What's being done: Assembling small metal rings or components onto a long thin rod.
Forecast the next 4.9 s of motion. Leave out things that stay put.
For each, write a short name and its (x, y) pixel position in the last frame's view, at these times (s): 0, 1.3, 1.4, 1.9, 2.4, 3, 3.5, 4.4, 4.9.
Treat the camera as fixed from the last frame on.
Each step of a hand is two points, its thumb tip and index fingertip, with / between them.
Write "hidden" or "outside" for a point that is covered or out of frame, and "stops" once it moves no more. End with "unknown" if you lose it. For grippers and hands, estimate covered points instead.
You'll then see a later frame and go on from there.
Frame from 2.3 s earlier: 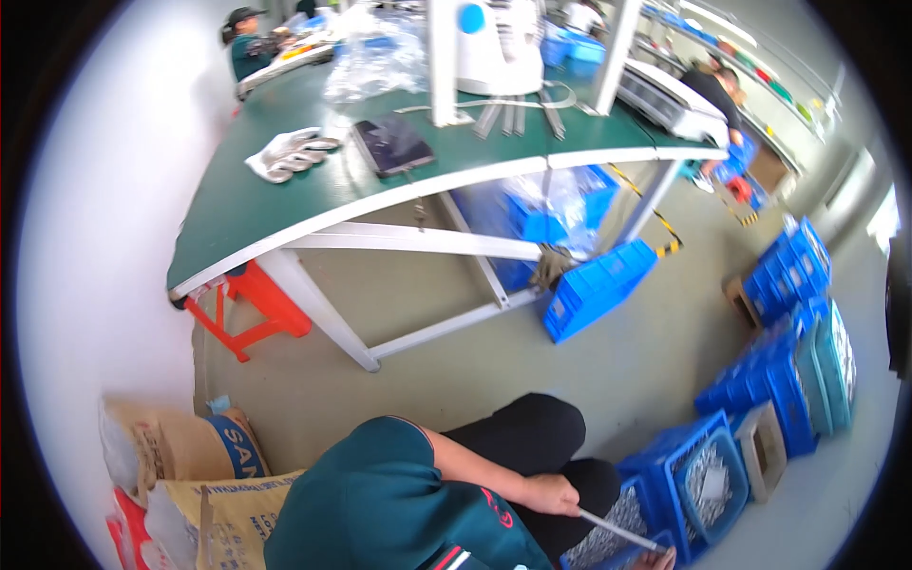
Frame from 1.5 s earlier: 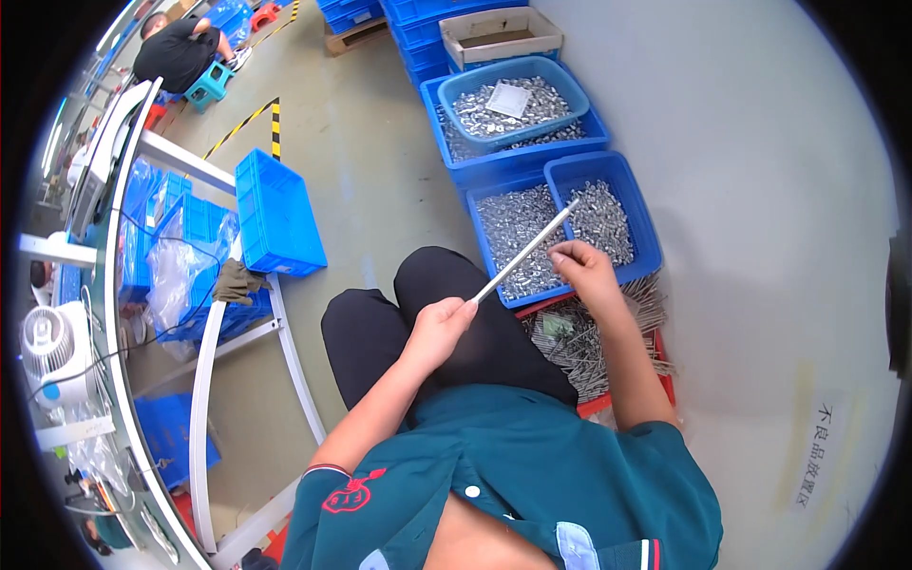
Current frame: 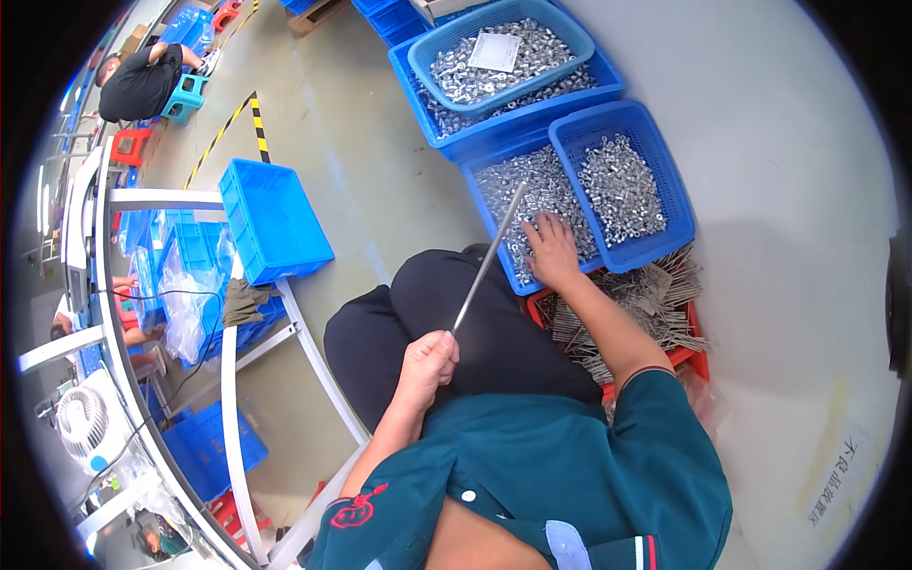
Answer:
handful of small metal rings: hidden (547, 212) (549, 211) (549, 207) (552, 212) (547, 202) (560, 195) (550, 216) (529, 232)
left hand: (447, 333)/(451, 359) (446, 334)/(451, 359) (446, 333)/(450, 358) (446, 326)/(451, 353) (449, 329)/(450, 354) (443, 325)/(438, 342) (441, 325)/(438, 346) unknown
right hand: (533, 254)/(529, 223) (551, 194)/(537, 194) (552, 192)/(538, 190) (544, 184)/(531, 184) (538, 180)/(526, 190) (529, 196)/(515, 194) (552, 154)/(527, 173) (534, 175)/(505, 180) (497, 218)/(485, 221)

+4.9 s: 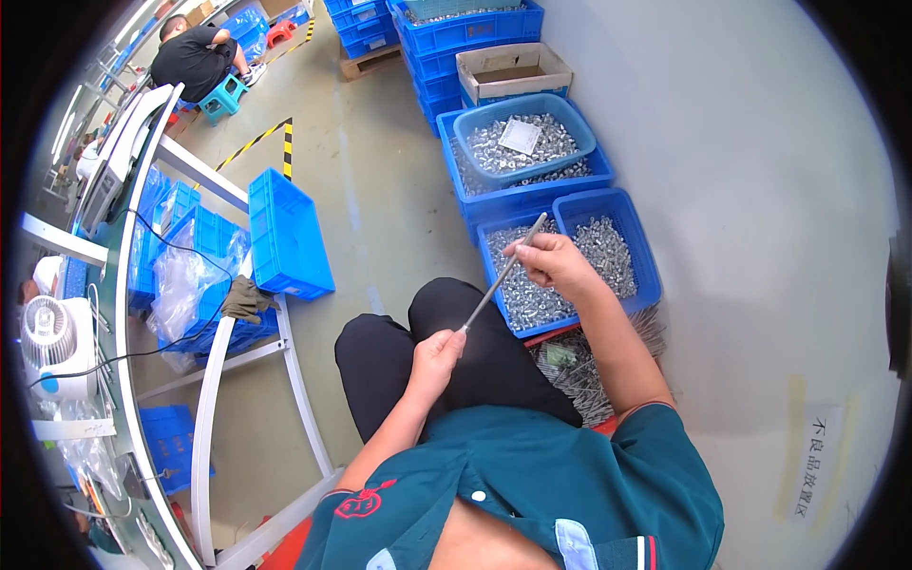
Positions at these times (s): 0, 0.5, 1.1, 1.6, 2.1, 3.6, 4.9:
handful of small metal rings: (543, 264) (551, 264) (562, 258) (540, 284) (563, 259) (566, 251) (547, 260)
right hand: (522, 249)/(510, 253) (547, 242)/(534, 245) (553, 228)/(539, 232) (520, 263)/(506, 265) (557, 227)/(547, 237) (555, 221)/(533, 234) (542, 240)/(528, 244)

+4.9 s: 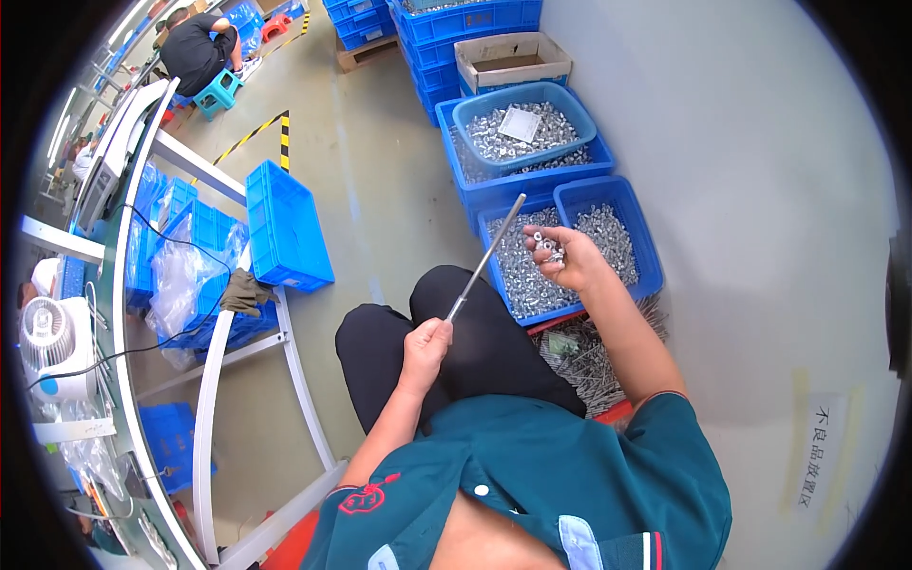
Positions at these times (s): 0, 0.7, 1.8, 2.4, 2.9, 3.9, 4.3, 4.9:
long thin metal rod: (483, 265) (501, 281) stops
handful of small metal rings: (549, 248) (571, 243) (563, 251) (562, 243) (571, 242) (569, 239) (568, 238) hidden
right hand: (544, 228)/(530, 232) (559, 217)/(548, 218) (551, 226)/(543, 217) (555, 215)/(554, 206) (555, 221)/(548, 210) (546, 220)/(549, 225) (553, 217)/(543, 218) (547, 216)/(541, 219)

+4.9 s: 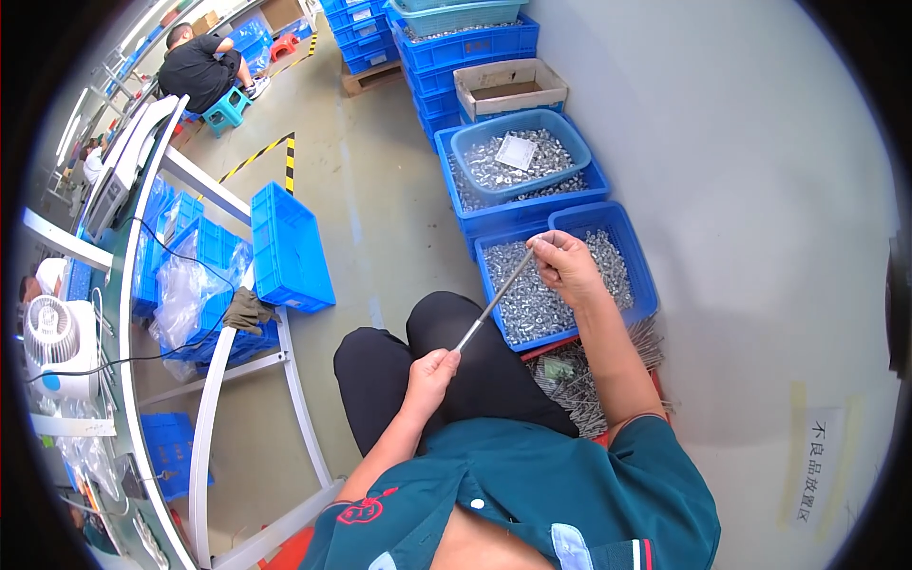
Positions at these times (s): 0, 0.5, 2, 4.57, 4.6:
right hand: (537, 243)/(532, 246) (529, 245)/(522, 242) (525, 250)/(517, 247) (529, 257)/(513, 261) (531, 255)/(516, 259)

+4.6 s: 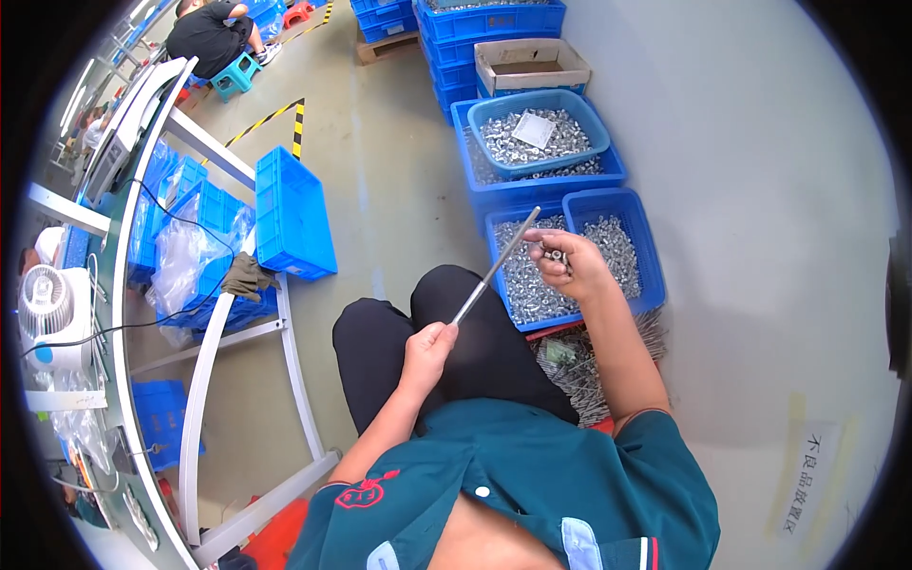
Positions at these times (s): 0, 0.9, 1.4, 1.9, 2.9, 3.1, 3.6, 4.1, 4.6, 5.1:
long thin metal rod: (492, 272) (499, 286) (500, 292) (496, 271) (499, 293) (501, 291) (500, 275) (492, 290) stops
handful of small metal rings: (554, 256) (565, 250) (572, 252) (567, 253) (558, 255) (559, 253) (534, 287) (555, 257) (558, 248) (558, 256)
right hand: (548, 235)/(532, 237) (560, 219)/(545, 222) (557, 229)/(547, 234) (509, 274)/(499, 280) (567, 225)/(549, 237) (563, 224)/(545, 234) (523, 270)/(508, 272) (556, 234)/(547, 242) (561, 226)/(548, 230) (559, 230)/(549, 240)

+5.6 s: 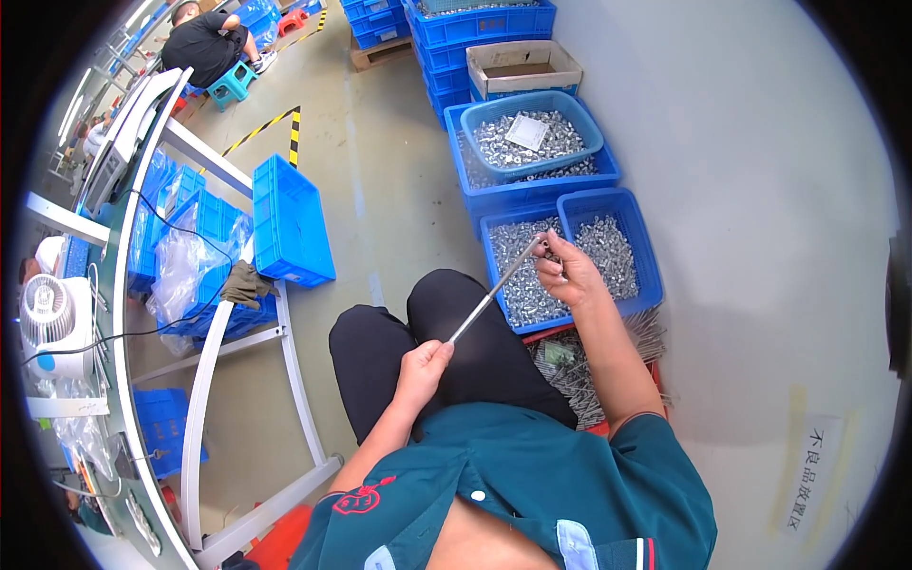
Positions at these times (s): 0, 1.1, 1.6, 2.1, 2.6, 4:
handful of small metal rings: (553, 258) (554, 250) (549, 262) (544, 273) (553, 255) (537, 272)
right hand: (552, 233)/(543, 239) (555, 220)/(538, 230) (504, 261)/(495, 265) (536, 252)/(524, 255) (553, 228)/(544, 238) (539, 255)/(528, 256)

